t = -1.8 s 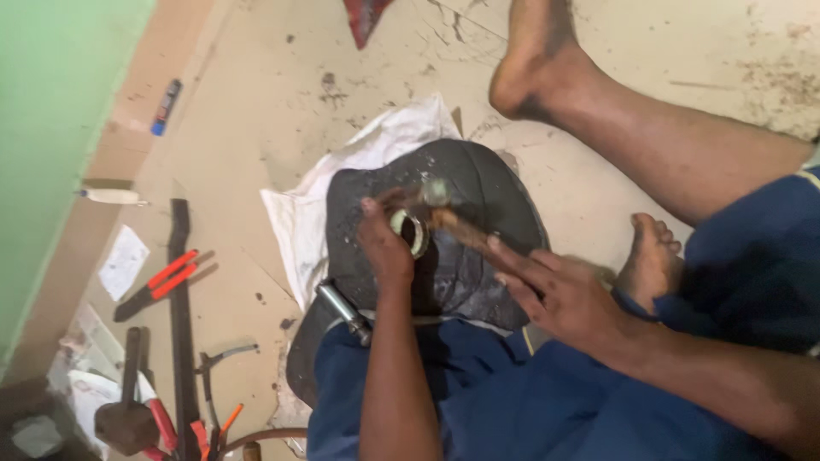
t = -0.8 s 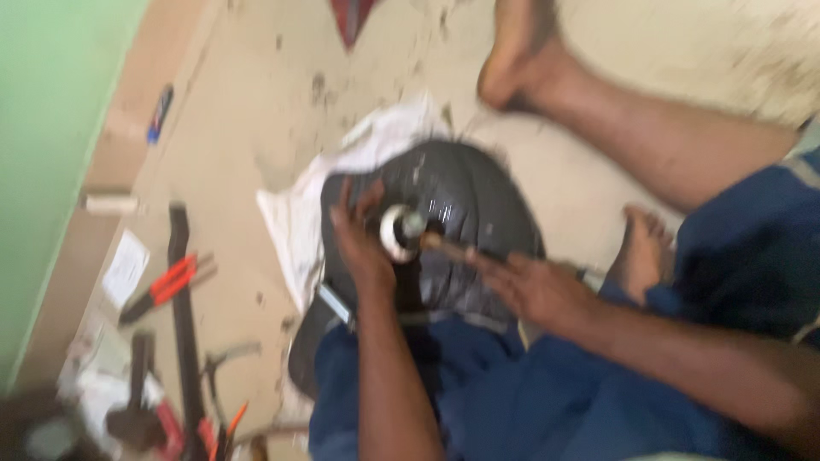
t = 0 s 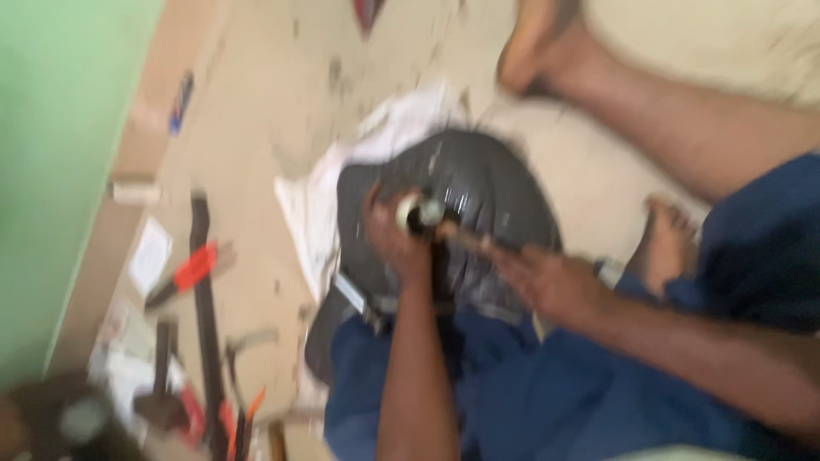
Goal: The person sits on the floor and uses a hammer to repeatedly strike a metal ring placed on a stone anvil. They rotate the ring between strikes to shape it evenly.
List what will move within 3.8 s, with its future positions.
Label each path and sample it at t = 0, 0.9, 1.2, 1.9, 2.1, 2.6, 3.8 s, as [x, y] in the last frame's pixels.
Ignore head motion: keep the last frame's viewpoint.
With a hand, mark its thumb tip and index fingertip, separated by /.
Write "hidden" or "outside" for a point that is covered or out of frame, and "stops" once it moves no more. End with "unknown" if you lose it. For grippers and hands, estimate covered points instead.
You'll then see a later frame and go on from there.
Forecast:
wide silver metal ring: [415, 215] [416, 213] [420, 210] [419, 234] [413, 211] [414, 227] [418, 226]
ball-peen hammer with wooden handle: [484, 247] [482, 244] [489, 237] [487, 262] [487, 228] [487, 252] [487, 260]
left hand: [399, 205]/[398, 188] [381, 221]/[389, 203] [410, 217]/[404, 203] [378, 209]/[403, 190] [379, 215]/[383, 190] [369, 187]/[387, 164] [382, 202]/[376, 178]
right hand: [501, 295]/[480, 255] [503, 305]/[482, 266] [505, 296]/[484, 260] [510, 285]/[489, 252] [504, 298]/[486, 264] [511, 271]/[486, 232] [517, 275]/[493, 248]

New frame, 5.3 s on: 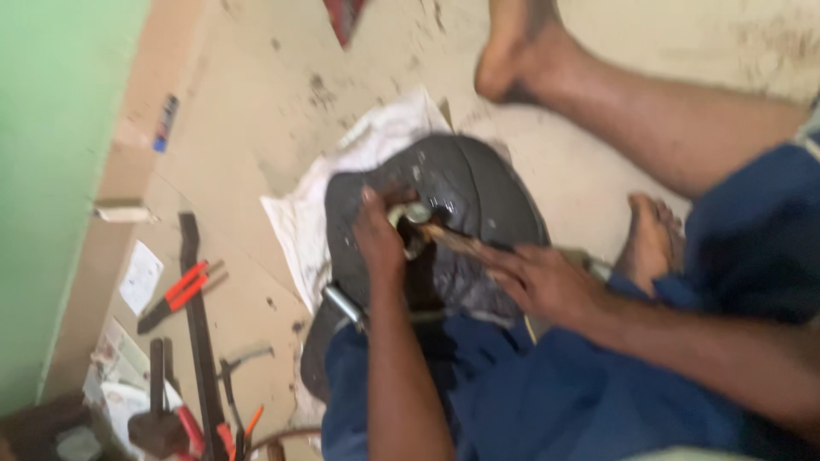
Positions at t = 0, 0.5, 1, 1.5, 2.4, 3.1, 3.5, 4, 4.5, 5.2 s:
wide silver metal ring: [406, 230] [403, 228] [402, 236] [405, 227] [404, 217] [412, 221] [409, 250] [408, 225] [397, 249] [402, 236]
ball-peen hammer with wooden handle: [477, 248] [475, 235] [473, 263] [476, 243] [479, 226] [481, 253] [477, 261] [480, 237] [469, 266] [479, 240]
left hand: [350, 209]/[380, 193] [369, 222]/[388, 203] [367, 207]/[364, 184] [361, 226]/[386, 215] [361, 216]/[383, 199] [384, 229]/[391, 209] [362, 202]/[393, 191] [371, 227]/[398, 210] [370, 211]/[367, 190] [375, 230]/[382, 209]

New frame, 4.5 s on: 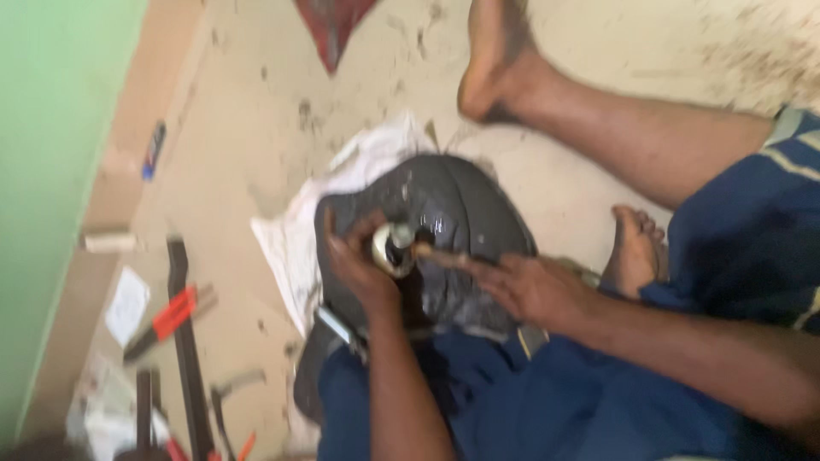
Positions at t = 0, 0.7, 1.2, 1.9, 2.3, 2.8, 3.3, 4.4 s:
wide silver metal ring: [392, 250] [396, 237] [398, 252] [391, 244] [398, 240] [397, 250] [403, 215] [393, 253]
ball-peen hammer with wooden handle: [465, 265] [474, 239] [467, 265] [464, 257] [472, 261] [466, 266] [481, 225] [463, 275]
left hand: [364, 213]/[361, 192] [369, 231]/[376, 210] [348, 211]/[375, 198] [379, 211]/[385, 201] [343, 226]/[358, 199] [362, 222]/[381, 201] [371, 230]/[366, 204] [353, 224]/[354, 198]
right hand: [493, 281]/[468, 248] [495, 277]/[479, 255] [489, 291]/[469, 260] [496, 274]/[477, 249] [498, 292]/[473, 261] [496, 284]/[471, 249] [494, 298]/[472, 277] [491, 292]/[464, 259]

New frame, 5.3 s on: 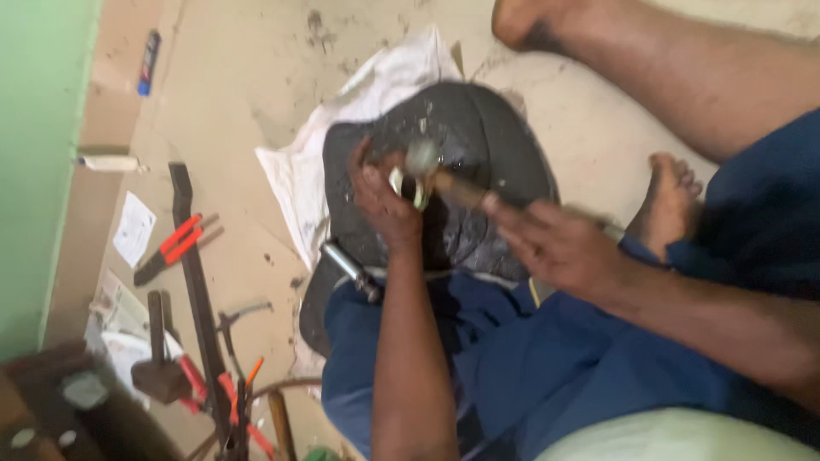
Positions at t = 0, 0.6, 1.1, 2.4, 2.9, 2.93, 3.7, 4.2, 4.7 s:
wide silver metal ring: [407, 187] [407, 200] [401, 212] [397, 210] [400, 206] [402, 200] [411, 201] stops
ball-peen hammer with wooden handle: [484, 201] [479, 224] [472, 234] [472, 240] [482, 212] [483, 212] [486, 233] [484, 225] [489, 236]
left hand: [383, 196]/[396, 186] [352, 183]/[371, 158] [358, 182]/[392, 160] [355, 192]/[381, 172] [364, 204]/[370, 181] [365, 203]/[368, 179] [372, 183]/[391, 168] [346, 184]/[379, 163] [375, 191]/[408, 178]
right hand: [502, 259]/[479, 223] [500, 264]/[479, 230] [504, 251]/[480, 218] [495, 267]/[472, 229] [495, 259]/[480, 233] [496, 257]/[481, 236] [511, 257]/[490, 228] [509, 271]/[483, 232] [513, 262]/[494, 235]

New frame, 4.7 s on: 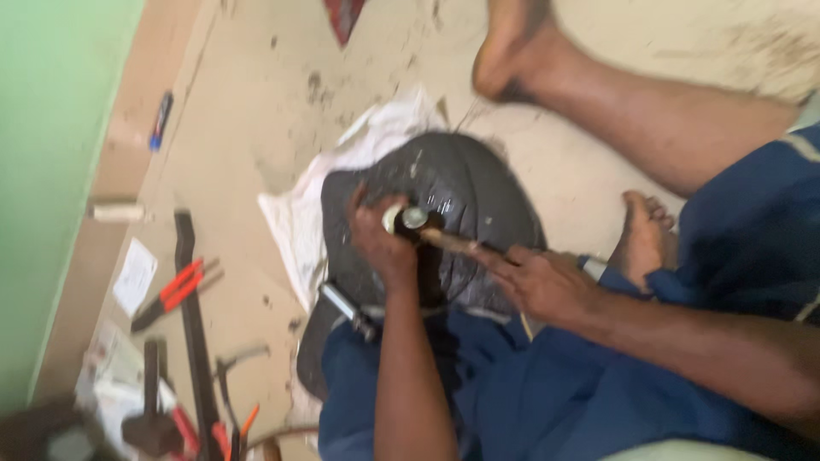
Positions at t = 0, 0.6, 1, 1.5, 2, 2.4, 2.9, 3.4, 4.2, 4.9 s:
wide silver metal ring: [400, 222] [402, 217] [389, 251] outside outside outside outside outside [482, 431] [422, 346]
ball-peen hammer with wooden handle: [474, 250] [474, 251] [521, 282] [503, 290] stops
left hand: [361, 211]/[392, 198] [377, 223]/[365, 209] [327, 248]/[356, 218] [407, 456]/[454, 428] outside outside outside outside [437, 434]/[464, 408] [411, 400]/[398, 333]
right hand: [498, 273]/[478, 249] [493, 283]/[472, 250] [548, 322]/[525, 276] outside outside outside outside outside [524, 439]/[490, 401] [464, 325]/[453, 306]

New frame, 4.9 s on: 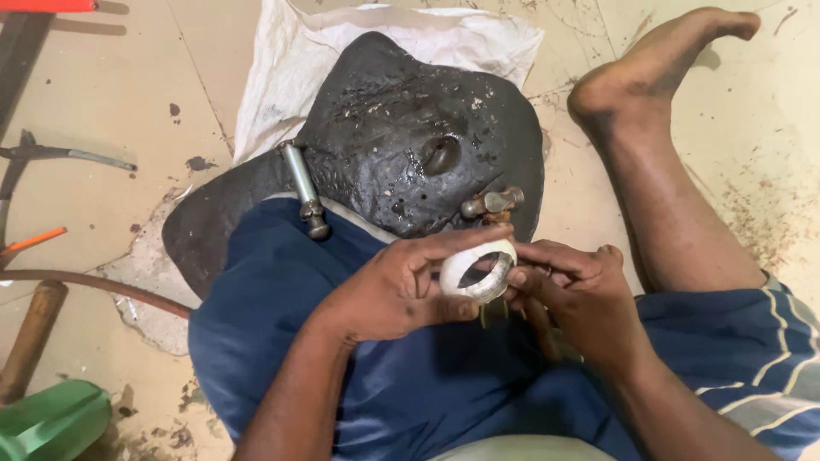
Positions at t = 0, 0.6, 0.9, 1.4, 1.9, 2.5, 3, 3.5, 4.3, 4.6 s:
wide silver metal ring: [478, 269] [337, 199] [330, 211] [353, 181] [428, 135] [422, 126] [424, 130] [427, 127] [437, 141] [433, 133]
ball-peen hammer with wooden handle: [514, 256] [516, 260] outside [590, 188] [526, 194] [462, 189] [490, 190] [467, 190] [508, 200] [498, 192]
left hand: [479, 313]/[506, 236] [299, 167]/[327, 155] [320, 170]/[327, 172] [329, 132]/[355, 134] [433, 88]/[441, 114] [411, 68]/[440, 99] [414, 72]/[434, 88] [414, 64]/[441, 69] [426, 63]/[440, 51] [410, 57]/[434, 56]
right hand: [515, 278]/[504, 255] [502, 256]/[498, 247] [574, 175]/[581, 156] [570, 206]/[575, 195] [523, 220]/[534, 174] [464, 217]/[465, 173] [489, 217]/[498, 175] [472, 219]/[472, 178] [505, 220]/[512, 183] [500, 218]/[506, 180]

